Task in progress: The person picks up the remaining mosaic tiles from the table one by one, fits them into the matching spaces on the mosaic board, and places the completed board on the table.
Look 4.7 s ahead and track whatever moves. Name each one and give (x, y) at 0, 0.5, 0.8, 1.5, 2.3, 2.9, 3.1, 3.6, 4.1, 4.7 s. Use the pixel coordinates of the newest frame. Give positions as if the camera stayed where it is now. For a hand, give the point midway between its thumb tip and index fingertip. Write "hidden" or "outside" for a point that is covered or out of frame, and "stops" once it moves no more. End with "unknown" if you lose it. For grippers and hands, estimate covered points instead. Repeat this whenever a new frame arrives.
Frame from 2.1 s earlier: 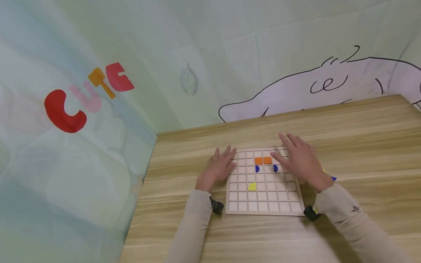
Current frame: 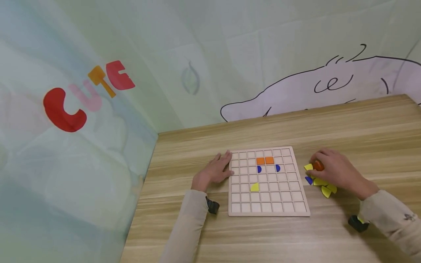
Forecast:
yellow quarter-circle tile: (309, 167) (308, 167) (305, 164) (294, 161) (277, 168) (270, 174) (268, 177) (265, 184) (263, 187) (264, 189)
right hand: (299, 167) (299, 168) (297, 165) (284, 163) (269, 169) (261, 175) (259, 177) (256, 184) stops

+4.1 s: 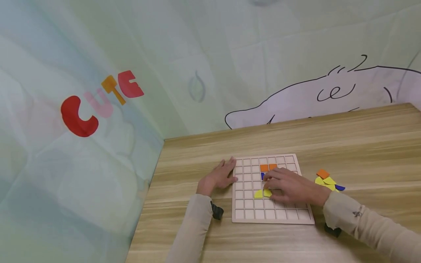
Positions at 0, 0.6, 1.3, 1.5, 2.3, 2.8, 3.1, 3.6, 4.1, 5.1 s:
right hand: (258, 192) (258, 191) (261, 190) (265, 186) (288, 173) (301, 174) (305, 177) stops

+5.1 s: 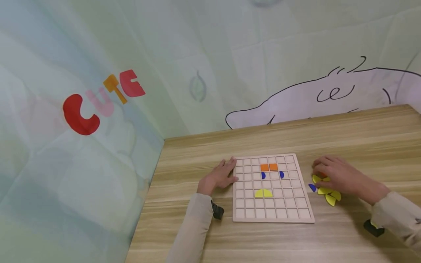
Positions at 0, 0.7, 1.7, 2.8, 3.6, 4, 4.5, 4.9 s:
yellow quarter-circle tile: (316, 178) (309, 173) (289, 177) (268, 194) (261, 201) stops
right hand: (304, 180) (297, 175) (278, 178) (258, 194) (251, 199) (249, 202) (249, 202) (251, 206)

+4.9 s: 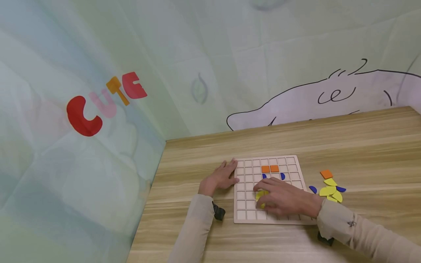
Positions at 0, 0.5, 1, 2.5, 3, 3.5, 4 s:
right hand: (251, 207) (253, 203) (264, 190) (318, 182) (320, 181) (318, 180) (317, 179)

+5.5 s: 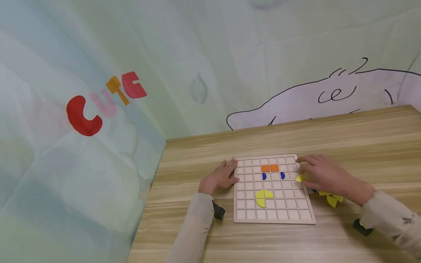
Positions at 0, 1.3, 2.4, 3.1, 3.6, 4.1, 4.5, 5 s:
yellow quarter-circle tile: (300, 178) (277, 196) (268, 203) stops
right hand: (290, 178) (267, 196) (259, 202) (261, 202) (264, 201) (273, 190) (283, 188) (297, 186)

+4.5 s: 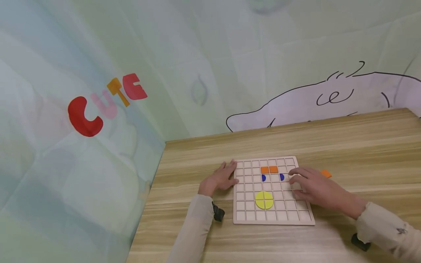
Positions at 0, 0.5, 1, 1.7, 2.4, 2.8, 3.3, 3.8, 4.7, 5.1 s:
blue semicircle tile: (312, 189) (312, 189) (312, 189) (311, 189) (310, 189) (305, 183) (292, 180) (280, 179) (266, 183) (265, 184)
right hand: (283, 189) (296, 187) (301, 190) (301, 189) (298, 188) (293, 184) (282, 181) (270, 181) (257, 185) (256, 185)

